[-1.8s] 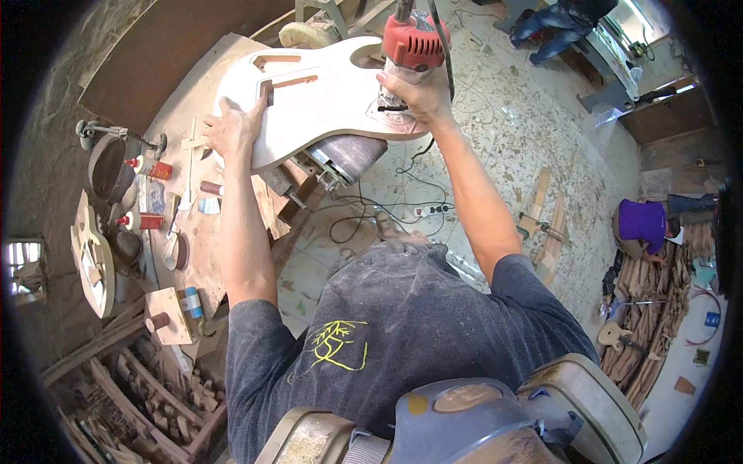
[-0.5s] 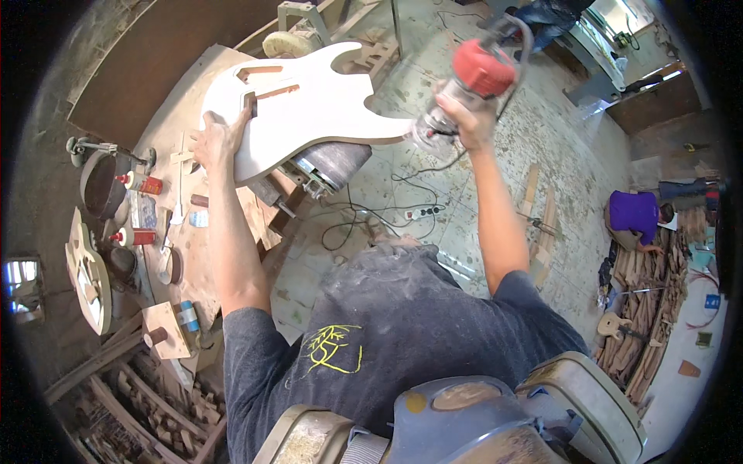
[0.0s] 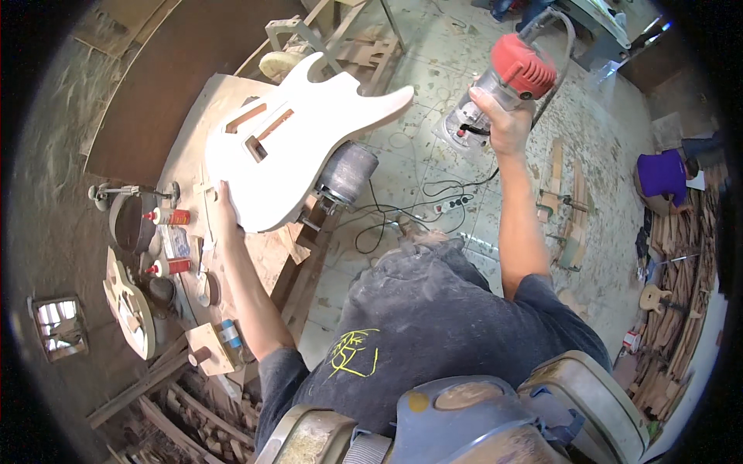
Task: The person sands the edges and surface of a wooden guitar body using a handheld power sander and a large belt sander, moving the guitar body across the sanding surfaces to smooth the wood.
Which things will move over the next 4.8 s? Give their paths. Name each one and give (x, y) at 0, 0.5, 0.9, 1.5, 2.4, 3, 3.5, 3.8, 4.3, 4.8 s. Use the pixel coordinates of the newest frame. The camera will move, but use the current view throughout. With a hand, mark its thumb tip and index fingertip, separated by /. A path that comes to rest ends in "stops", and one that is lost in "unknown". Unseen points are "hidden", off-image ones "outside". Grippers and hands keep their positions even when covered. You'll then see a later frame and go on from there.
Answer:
pale wooden guitar body with burl spots: (290, 139) (290, 147) (292, 147) (294, 147) (294, 150) (292, 155) (288, 156) (282, 158) (289, 151) (289, 140)
red and silver handheld trim router: (502, 90) (403, 42) (388, 37) (391, 32) (401, 22) (389, 15) (401, 3) (468, 20) (501, 85) (486, 89)
left hand: (225, 178)/(235, 177) (258, 205)/(262, 200) (265, 203)/(264, 196) (267, 205)/(265, 197) (267, 211)/(263, 200) (260, 217)/(264, 205) (250, 217)/(260, 210) (243, 213)/(255, 204) (243, 195)/(249, 183) (262, 194)/(268, 181)
right hand: (475, 94)/(481, 80) (380, 46)/(394, 34) (359, 47)/(372, 35) (364, 42)/(378, 27) (377, 31)/(388, 20) (372, 26)/(377, 17) (384, 6)/outside (450, 11)/(451, 6) (490, 77)/(490, 66) (467, 87)/(467, 75)

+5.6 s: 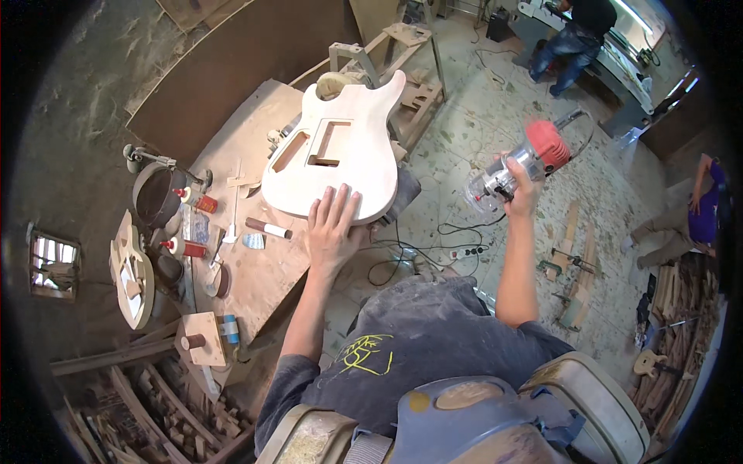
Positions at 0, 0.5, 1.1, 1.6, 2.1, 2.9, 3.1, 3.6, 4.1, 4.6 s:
pale wooden guitar body with burl spots: (337, 151) (334, 151) (339, 148) (339, 148) (339, 148) (339, 148) (339, 148) (329, 150) (272, 183) (294, 370)
red and silver handheld trim router: (520, 166) (515, 171) (500, 158) (504, 170) (516, 169) (520, 153) (525, 151) (504, 158) (500, 185) (452, 226)
left hand: (349, 222)/(350, 189) (369, 206)/(369, 168) (504, 178)/(493, 129) (519, 189)/(525, 148) (551, 180)/(546, 152) (556, 149)/(543, 122) (486, 124)/(455, 96) (374, 149)/(351, 120) (254, 175)/(226, 160) (287, 399)/(270, 369)
right hand: (511, 161)/(512, 151) (496, 174)/(506, 156) (462, 182)/(477, 154) (472, 198)/(479, 175) (499, 187)/(513, 148) (506, 177)/(510, 138) (514, 162)/(517, 138) (494, 167)/(494, 151) (492, 184)/(489, 178) (450, 208)/(440, 212)

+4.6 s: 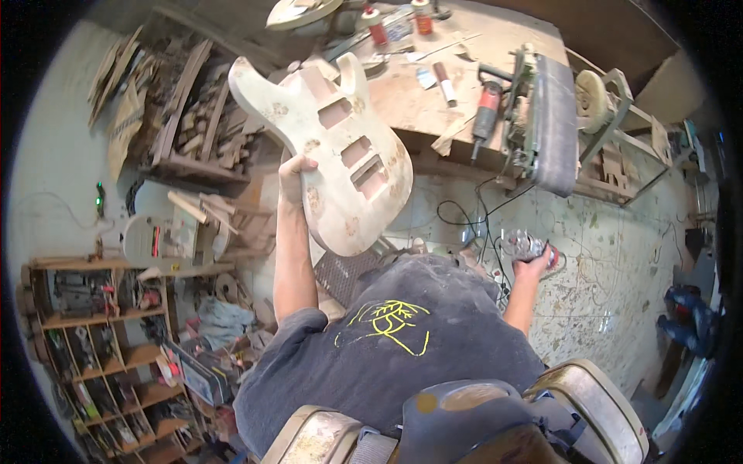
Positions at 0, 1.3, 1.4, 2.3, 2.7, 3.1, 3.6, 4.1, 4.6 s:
pale wooden guitar body with burl spots: (342, 157) (339, 169) (338, 169) (394, 210) (424, 280) (435, 327) (439, 340) (453, 318) (460, 348)
red and silver handheld trim router: (531, 252) (448, 92) (446, 91) (411, 80) stops
left hand: (310, 163)/(328, 136) (307, 195)/(320, 168) (305, 197)/(319, 168) (357, 205)/(398, 175) (380, 262)/(424, 228) (397, 301)/(445, 275) (411, 302)/(466, 275) (412, 271)/(464, 253) (505, 281)/(502, 296)
right hand: (544, 242)/(537, 235) (449, 83)/(439, 88) (442, 81)/(434, 89) (416, 160)/(413, 150) (443, 200)/(455, 185) (509, 240)/(517, 230) (489, 306)/(499, 280) (542, 324)/(580, 321) (477, 378)/(471, 365)

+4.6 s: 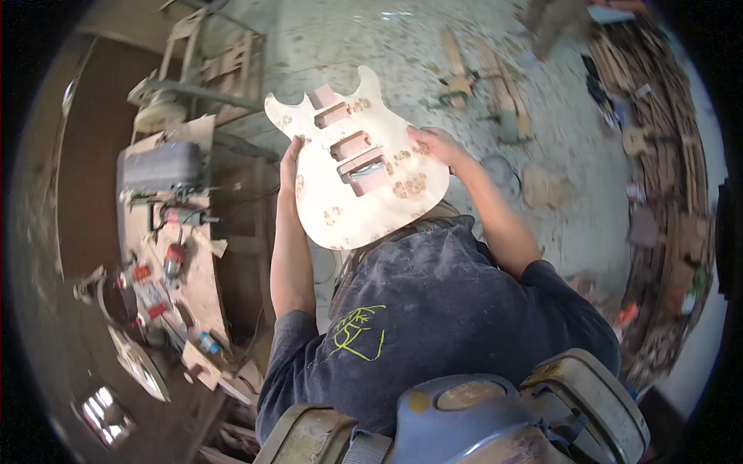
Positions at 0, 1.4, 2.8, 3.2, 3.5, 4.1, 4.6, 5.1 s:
pale wooden guitar body with burl spots: (358, 162) (481, 151) (497, 245) (559, 212) (572, 188) (546, 185) (558, 202) (575, 217)
left hand: (301, 141)/(320, 138) (447, 141)/(440, 137) (435, 107)/(433, 114) (408, 117)/(405, 118) (413, 135)/(409, 137) (421, 127)/(414, 131) (407, 119)/(399, 124) (443, 161)/(429, 164)
right hand: (407, 131)/(404, 141) (493, 170)/(480, 169) (498, 256)/(493, 254) (534, 224)/(534, 223) (549, 206)/(549, 205) (536, 200)/(532, 201) (547, 208)/(544, 208) (566, 222)/(567, 222)

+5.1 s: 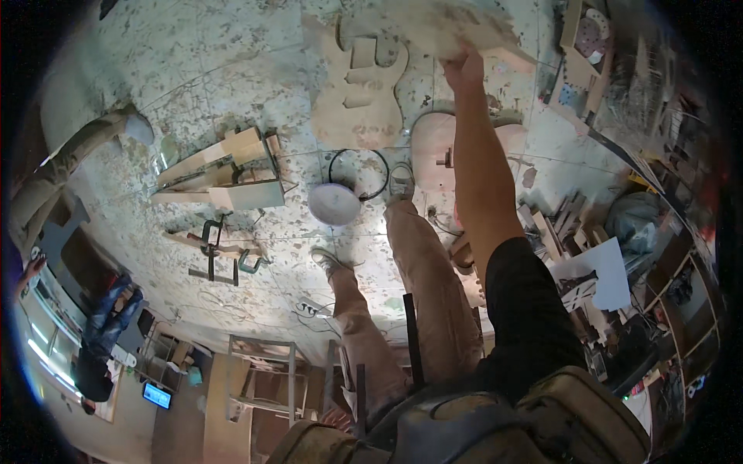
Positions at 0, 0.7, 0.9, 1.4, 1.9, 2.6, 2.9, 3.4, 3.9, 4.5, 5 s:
pale wooden guitar body with burl spots: (447, 26) (477, 59) stops
pale wooden guitar body with pickup cavities: (502, 297) (502, 297) (502, 297) (502, 297) (480, 278) (476, 296) (469, 361) (411, 448) (400, 453) (345, 461) outside
left hand: (348, 384)/(350, 380) (316, 378)/(317, 375) (275, 379)/(278, 374) (237, 338)/(235, 326) (270, 381)/(266, 376) (299, 369)/(294, 361) (336, 359)/(335, 342) (302, 432)/(321, 405) (319, 400)/(343, 375) (301, 418)/(346, 404) (265, 449)/(265, 436)
right hand: (453, 43)/(452, 34) (434, 88)/(430, 76) (399, 194)/(402, 183) (413, 338)/(419, 335) (447, 284)/(472, 277) (464, 305)/(480, 292) (472, 355)/(462, 341) (448, 429)/(439, 413) (389, 461)/(405, 452) (374, 459)/(384, 452) (371, 445)/(360, 452)

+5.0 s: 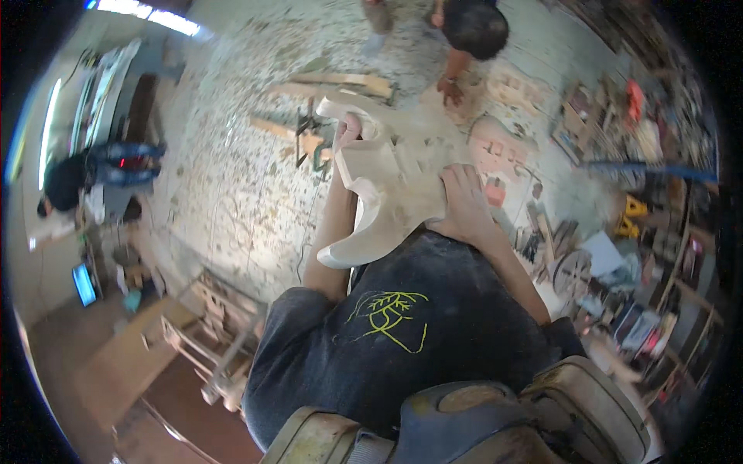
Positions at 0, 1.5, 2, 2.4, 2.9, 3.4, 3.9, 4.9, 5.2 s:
pale wooden guitar body with pickup cavities: (401, 174) (307, 369) (354, 418) (363, 431) (364, 423) stops
left hand: (351, 119)/(364, 112) (298, 381)/(302, 391) (377, 429)/(380, 433) (402, 426)/(398, 417) (398, 412)/(396, 405) (397, 412)/(397, 407) (394, 411)/(400, 405) (427, 395)/(434, 390) (425, 399)/(431, 394)
right hand: (432, 218)/(440, 176) (310, 319)/(325, 318) (348, 383)/(355, 378) (357, 402)/(357, 403) (356, 403)/(355, 404) (367, 396)/(358, 398) (351, 407)/(342, 402) (341, 399)/(339, 396) (310, 410)/(295, 401)

